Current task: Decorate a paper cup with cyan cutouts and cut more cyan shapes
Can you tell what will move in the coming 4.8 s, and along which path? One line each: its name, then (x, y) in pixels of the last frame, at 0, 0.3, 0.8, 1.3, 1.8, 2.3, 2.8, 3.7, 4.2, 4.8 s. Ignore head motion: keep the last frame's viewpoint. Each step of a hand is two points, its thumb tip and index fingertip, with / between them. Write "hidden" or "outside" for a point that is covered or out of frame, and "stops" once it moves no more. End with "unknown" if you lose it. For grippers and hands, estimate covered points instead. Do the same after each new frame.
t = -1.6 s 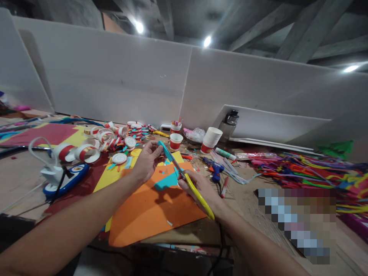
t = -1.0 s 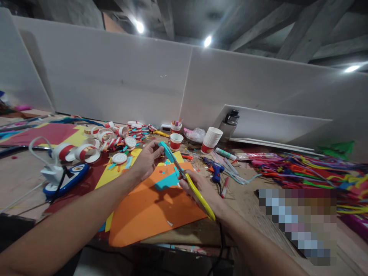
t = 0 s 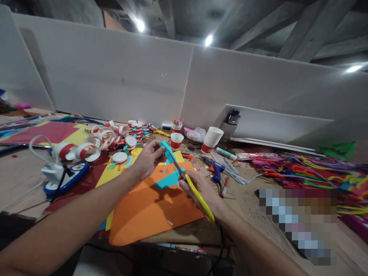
yellow-handled scissors: (189, 182) (189, 181) (189, 181) (188, 181) (188, 181) (187, 181) (188, 180) (194, 173) (192, 174) (188, 168)
cyan paper strip: (167, 150) (167, 149) (169, 150) (170, 152) (171, 153) (172, 155) (173, 156) (166, 165) (166, 167) (174, 167)
left hand: (168, 148)/(163, 147) (168, 148)/(164, 147) (168, 148)/(164, 148) (168, 148)/(164, 153) (168, 148)/(163, 153) (169, 150)/(165, 154) (170, 151)/(164, 156) (165, 157)/(163, 158) (166, 157)/(161, 159) (172, 157)/(167, 158)
right hand: (177, 183)/(182, 187) (176, 183)/(182, 186) (177, 182)/(183, 188) (178, 181)/(182, 186) (177, 181)/(182, 187) (177, 182)/(182, 186) (177, 183)/(183, 187) (183, 171)/(187, 180) (183, 174)/(185, 172) (177, 177)/(182, 163)

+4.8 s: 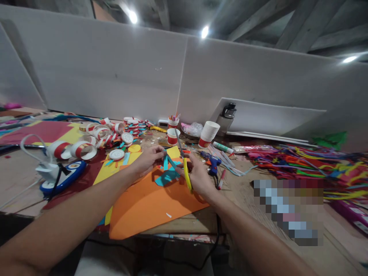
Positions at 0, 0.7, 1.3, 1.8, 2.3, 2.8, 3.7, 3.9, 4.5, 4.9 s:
yellow-handled scissors: (185, 162) (197, 157) (190, 161) (187, 168) (184, 171) stops
cyan paper strip: (171, 162) (180, 157) (176, 162) (160, 145) (160, 147) (160, 147) (160, 146) (160, 146) (161, 147) (162, 148)
cyan paper strip: hidden (159, 176) (174, 160) (161, 147) (161, 148) (161, 148) (161, 148) (161, 148) (162, 148) (163, 150)
left hand: (169, 152)/(164, 154) (166, 167)/(166, 163) (175, 158)/(173, 160) (159, 142)/(155, 146) (159, 143)/(155, 146) (159, 144)/(155, 146) (160, 144)/(156, 146) stops
right hand: (175, 171)/(179, 157) (184, 163)/(188, 163) (178, 164)/(179, 167) (178, 169)/(183, 174) (175, 172)/(178, 178) (175, 173)/(180, 179) stops

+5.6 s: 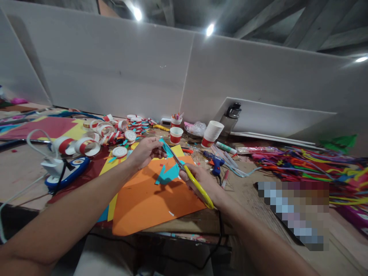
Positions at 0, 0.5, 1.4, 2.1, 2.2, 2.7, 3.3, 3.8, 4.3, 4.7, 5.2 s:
yellow-handled scissors: (187, 171) (188, 171) (187, 171) (186, 172) (186, 172) (191, 169) (193, 161) (195, 161) (196, 161) (194, 161) (197, 160)
cyan paper strip: (166, 148) (168, 151) (171, 154) (173, 157) (173, 158) (164, 150) (174, 159) (177, 160) (180, 158) stops
cyan paper strip: (167, 150) (169, 152) (172, 155) (174, 159) (174, 159) hidden hidden hidden hidden hidden hidden
left hand: (166, 144)/(161, 147) (167, 146)/(162, 149) (168, 144)/(164, 150) (171, 148)/(166, 153) (171, 149)/(167, 154) (166, 145)/(160, 147) (175, 154)/(170, 155) (176, 156)/(173, 163) (165, 174)/(160, 173) (164, 172)/(159, 176) (167, 154)/(163, 155)
right hand: (178, 175)/(185, 180) (177, 175)/(183, 180) (176, 174)/(182, 180) (175, 173)/(183, 179) (175, 173)/(182, 179) (182, 167)/(189, 173) (179, 167)/(185, 155) (181, 167)/(187, 156) (183, 168)/(188, 155) stops

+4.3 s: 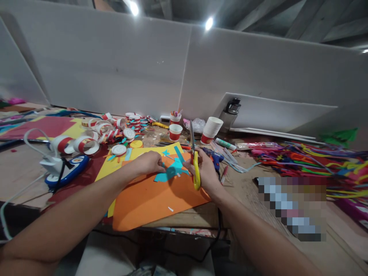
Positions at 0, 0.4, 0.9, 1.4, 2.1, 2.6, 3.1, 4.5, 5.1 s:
yellow-handled scissors: (195, 157) (193, 158) (196, 157) (199, 155) (202, 154) (203, 154) (200, 156) stops
cyan paper strip: hidden hidden (161, 156) (167, 154) (178, 152) (179, 147) (175, 151) (175, 154) (176, 154)
left hand: (165, 171)/(159, 170) (163, 168)/(158, 173) (166, 151)/(162, 152) (173, 150)/(172, 151) (185, 151)/(187, 153) (182, 150)/(177, 152) (185, 154)/(180, 156) (182, 152)/(181, 155) (182, 151)/(185, 149)
right hand: (182, 164)/(187, 151) (183, 163)/(187, 152) (184, 163)/(189, 151) (186, 162)/(191, 152) (187, 159)/(190, 154) (190, 157)/(192, 152) (186, 162)/(191, 153) stops

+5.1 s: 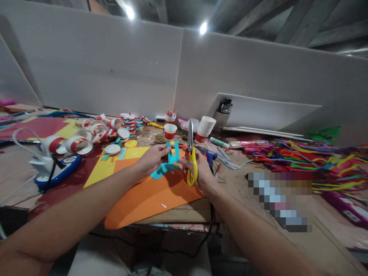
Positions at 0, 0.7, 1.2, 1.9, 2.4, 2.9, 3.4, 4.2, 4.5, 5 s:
cyan paper strip: (177, 151) (180, 149) (177, 152) (177, 153) (173, 151) (173, 152) (175, 152) (173, 149) (174, 148) (169, 143)
cyan paper strip: (170, 152) (167, 147) (170, 151) (175, 154) (173, 151) (173, 152) (175, 152) (173, 149) (174, 148) (169, 143)
left hand: (175, 148)/(178, 147) (170, 144)/(166, 145) (174, 147)/(170, 153) (177, 148)/(176, 155) (177, 149)/(173, 151) (177, 150)/(171, 153) (179, 153)/(174, 155) (176, 150)/(172, 151) (177, 151)/(174, 152) (173, 145)/(168, 148)

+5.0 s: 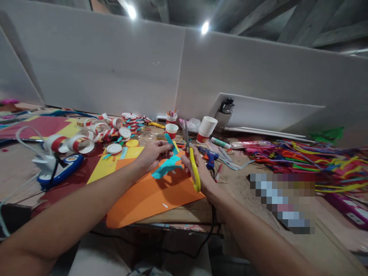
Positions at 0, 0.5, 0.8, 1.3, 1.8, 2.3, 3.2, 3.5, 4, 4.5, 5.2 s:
yellow-handled scissors: (191, 155) (185, 158) (184, 160) (183, 160) (183, 161) (182, 161) (183, 163) (182, 163) (182, 163) (190, 153) (191, 152)
cyan paper strip: (171, 143) (163, 135) (163, 135) (162, 135) (162, 135) (162, 135) (164, 136) (163, 137) (164, 136) (167, 140) (175, 152)
cyan paper strip: (171, 143) (163, 135) (163, 135) (162, 135) (162, 135) (162, 135) (164, 136) (163, 137) (164, 136) (167, 140) (175, 152)
left hand: (174, 145)/(170, 148) (165, 136)/(162, 137) (164, 137)/(162, 137) (165, 136)/(162, 137) (164, 136)/(162, 138) (164, 135)/(162, 137) (164, 137)/(164, 138) (165, 137)/(164, 138) (165, 137)/(164, 138) (171, 141)/(167, 144) (176, 150)/(171, 151)
right hand: (179, 157)/(182, 149) (177, 159)/(182, 165) (175, 162)/(179, 166) (174, 162)/(182, 167) (174, 162)/(182, 168) (173, 164)/(181, 168) (173, 164)/(180, 170) (173, 164)/(179, 171) (172, 165)/(177, 171) (180, 155)/(183, 156) (179, 160)/(185, 147)

